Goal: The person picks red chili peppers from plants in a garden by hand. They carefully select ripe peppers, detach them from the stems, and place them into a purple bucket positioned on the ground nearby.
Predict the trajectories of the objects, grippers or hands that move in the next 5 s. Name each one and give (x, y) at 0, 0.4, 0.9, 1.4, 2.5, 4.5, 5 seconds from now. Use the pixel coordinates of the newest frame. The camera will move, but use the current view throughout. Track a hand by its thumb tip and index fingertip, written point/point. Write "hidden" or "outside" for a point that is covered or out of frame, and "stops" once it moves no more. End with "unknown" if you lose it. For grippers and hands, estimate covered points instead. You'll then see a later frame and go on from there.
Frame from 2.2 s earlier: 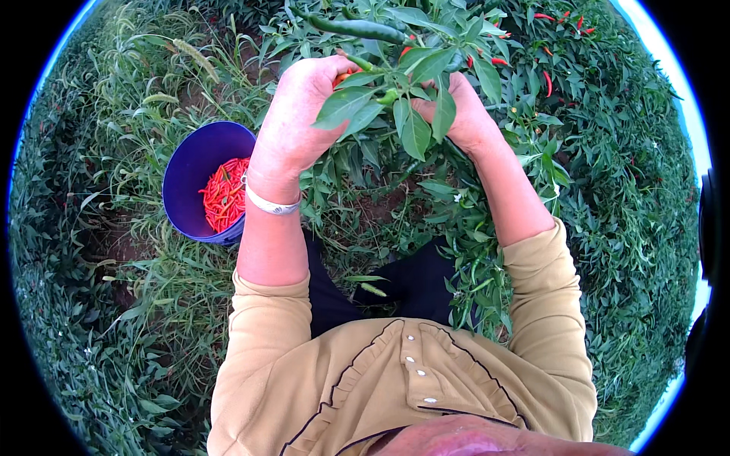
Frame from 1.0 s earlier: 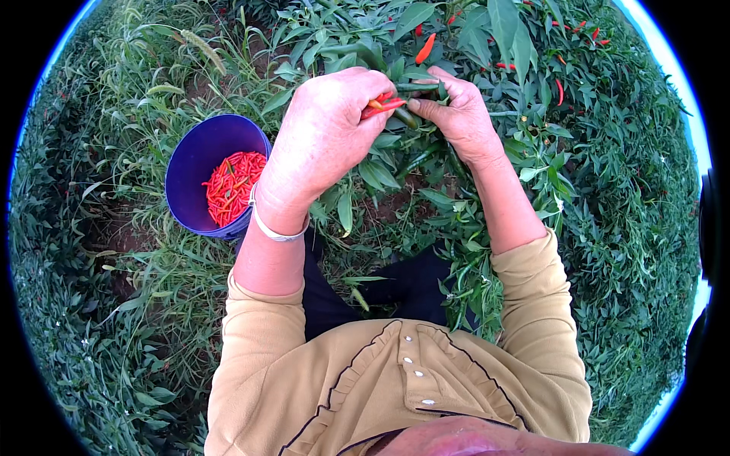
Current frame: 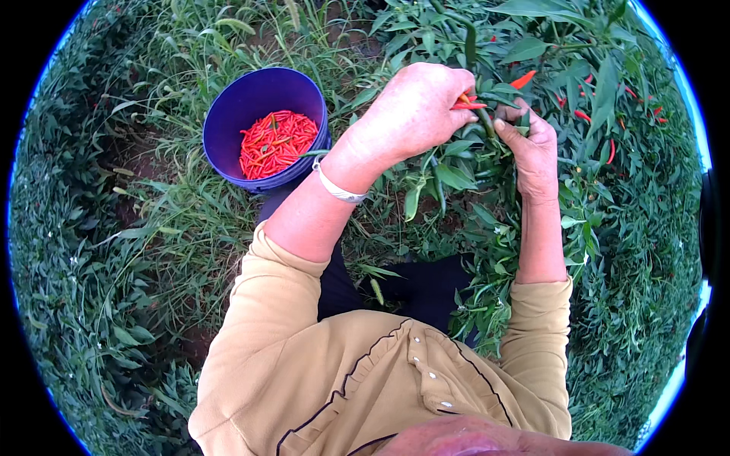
handful of red chili peppers: (467, 103) (491, 119) hidden hidden hidden hidden hidden
handful of red chili peppers: hidden hidden hidden (481, 93) (482, 74) (496, 75) (518, 90)
left hand: (468, 117)/(463, 100) (467, 113)/(458, 101) (336, 43)/(331, 36) (498, 109)/(497, 91) (487, 85)/(485, 74) (507, 57)/(512, 69) (524, 105)/(531, 92)
right hand: (494, 124)/(496, 121) (502, 118)/(506, 111) (487, 121)/(488, 116) (489, 112)/(489, 105) (515, 102)/(512, 99) (516, 116)/(515, 108) (500, 137)/(501, 127)

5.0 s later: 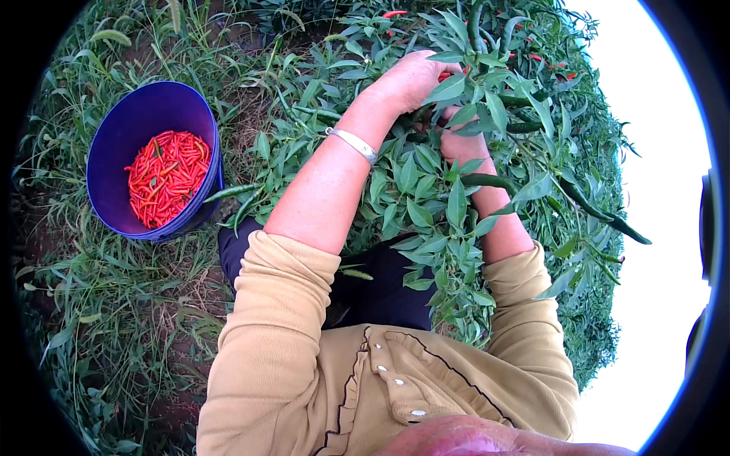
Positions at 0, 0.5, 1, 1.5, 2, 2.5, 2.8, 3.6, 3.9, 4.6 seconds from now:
handful of red chili peppers: (444, 76) hidden hidden hidden hidden hidden (408, 157) (433, 59) (450, 64) (458, 67)
left hand: (451, 92)/(457, 77) (442, 84)/(442, 83) (449, 85)/(453, 85) (394, 100)/(395, 92) (344, 101)/(343, 102) (354, 91)/(350, 101) (425, 163)/(404, 173) (429, 73)/(431, 73) (459, 81)/(453, 77) (471, 78)/(469, 76)
right hand: (422, 125)/(421, 113) (443, 138)/(433, 126) (426, 147)/(426, 139) (409, 159)/(414, 147) (368, 139)/(368, 122) (363, 141)/(357, 125) (363, 107)/(357, 99) (534, 100)/(529, 88) (455, 95)/(453, 78) (453, 99)/(452, 89)

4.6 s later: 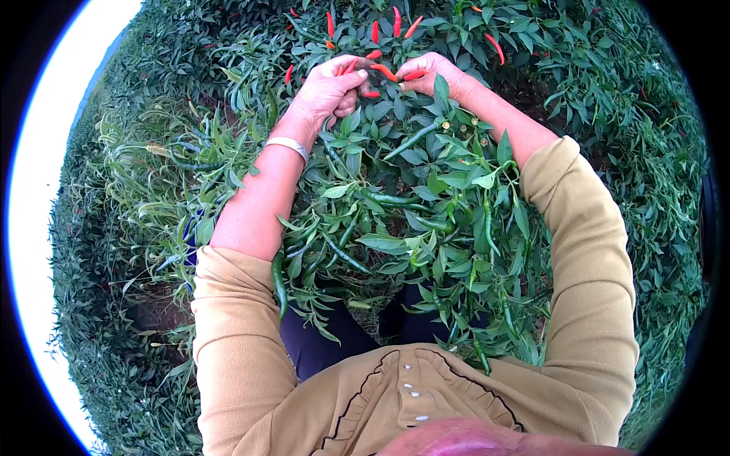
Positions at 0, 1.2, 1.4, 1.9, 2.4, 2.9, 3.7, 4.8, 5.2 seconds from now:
handful of red chili peppers: (348, 71) (335, 69) (335, 83) (333, 74) (366, 85) (357, 31) (354, 50) (327, 60) (353, 66)
left hand: (367, 69)/(374, 65) (349, 60)/(345, 64) (349, 79)/(346, 78) (353, 71)/(348, 68) (379, 86)/(370, 79) (382, 41)/(375, 33) (372, 48)/(365, 53) (349, 70)/(344, 60) (375, 76)/(371, 69)
right hand: (399, 90)/(390, 81) (386, 89)/(381, 83) (395, 101)/(375, 88) (379, 104)/(368, 97) (367, 95)/(370, 92) (377, 101)/(372, 97) (367, 75)/(371, 70) (379, 73)/(370, 65) (372, 80)/(363, 69)

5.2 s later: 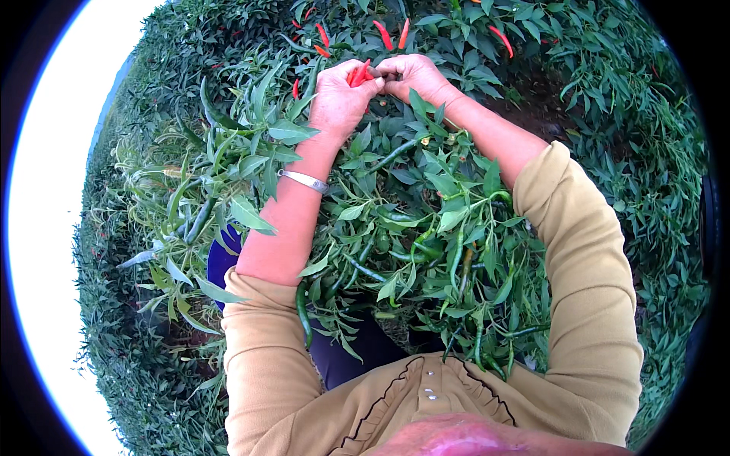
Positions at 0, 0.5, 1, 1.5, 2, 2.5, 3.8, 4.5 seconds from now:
handful of red chili peppers: (359, 75) (354, 69) (370, 50) (347, 69) (352, 78) (292, 90) (305, 105) (300, 107)
left hand: (383, 84)/(379, 77) (380, 65)/(369, 65) (396, 60)/(389, 49) (364, 61)/(363, 61) (370, 78)/(366, 75) (300, 73)/(299, 77) (317, 94)/(314, 93) (310, 95)/(304, 88)
right hand: (382, 88)/(371, 77) (376, 93)/(377, 84) (386, 115)/(382, 108) (391, 77)/(389, 64) (378, 88)/(376, 81) (385, 82)/(389, 74) (337, 101)/(335, 92) (343, 97)/(346, 94)

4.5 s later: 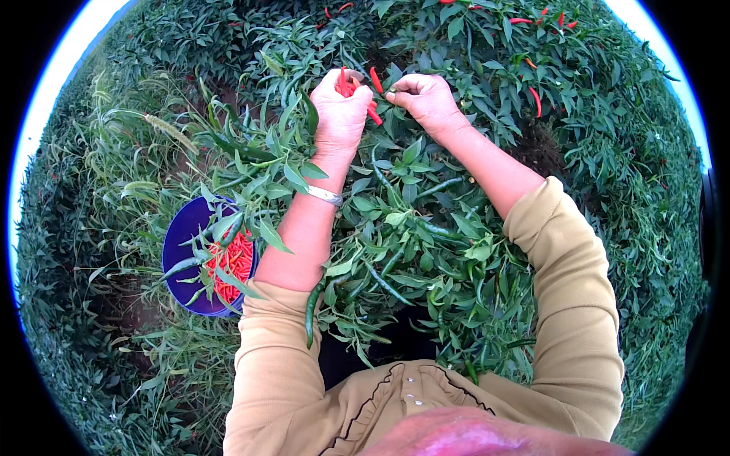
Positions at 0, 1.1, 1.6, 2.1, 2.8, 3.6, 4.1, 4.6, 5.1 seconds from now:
handful of red chili peppers: (351, 91) (386, 104) (180, 243) hidden hidden hidden hidden hidden hidden
handful of red and orange chili peppers: hidden hidden hidden hidden hidden (510, 74) (512, 72) (508, 90) (504, 70)
left hand: (368, 84)/(363, 75) (397, 85)/(395, 76) (179, 222)/(171, 219) (549, 171)/(546, 155) (506, 66)/(507, 64) (514, 76)/(509, 72) (513, 75)/(518, 68) (509, 88)/(518, 83) (514, 72)/(512, 74)
right hand: (388, 98)/(390, 97) (381, 90)/(383, 83) (467, 55)/(463, 48) (455, 97)/(450, 91) (495, 116)/(492, 114) (505, 82)/(506, 80) (505, 96)/(508, 92) (528, 101)/(515, 100) (507, 90)/(507, 79)

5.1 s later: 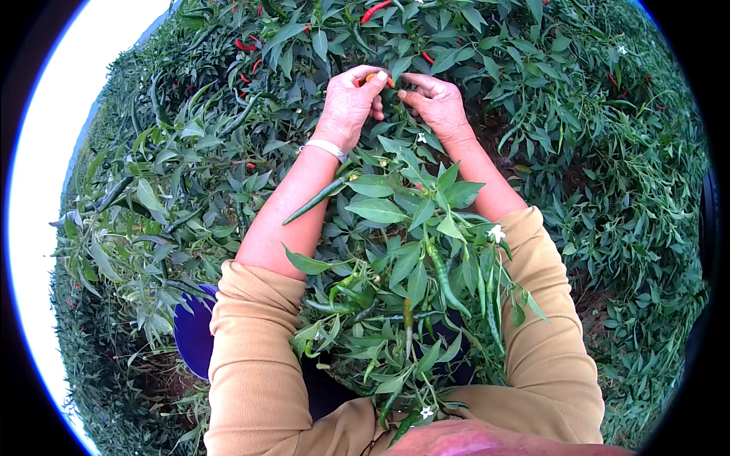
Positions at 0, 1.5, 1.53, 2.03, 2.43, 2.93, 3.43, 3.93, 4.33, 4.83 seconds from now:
handful of red and orange chili peppers: (378, 79) (330, 44) (331, 47) (332, 65) (336, 67) (330, 45) (321, 25) (310, 24) (384, 19) (400, 32)
left hand: (388, 75)/(392, 76) (346, 38)/(341, 53) (346, 39)/(342, 57) (339, 50)/(339, 66) (344, 53)/(348, 67) (335, 22)/(344, 46) (309, 29)/(315, 19) (313, 23)/(302, 22) (404, 25)/(390, 23) (415, 42)/(409, 41)
right hand: (401, 96)/(399, 81) (364, 91)/(368, 77) (359, 82)/(361, 67) (359, 82)/(355, 63) (360, 86)/(363, 74) (369, 88)/(371, 80) (363, 99)/(361, 90) (362, 98)/(356, 89) (365, 100)/(359, 92) (376, 103)/(367, 88)

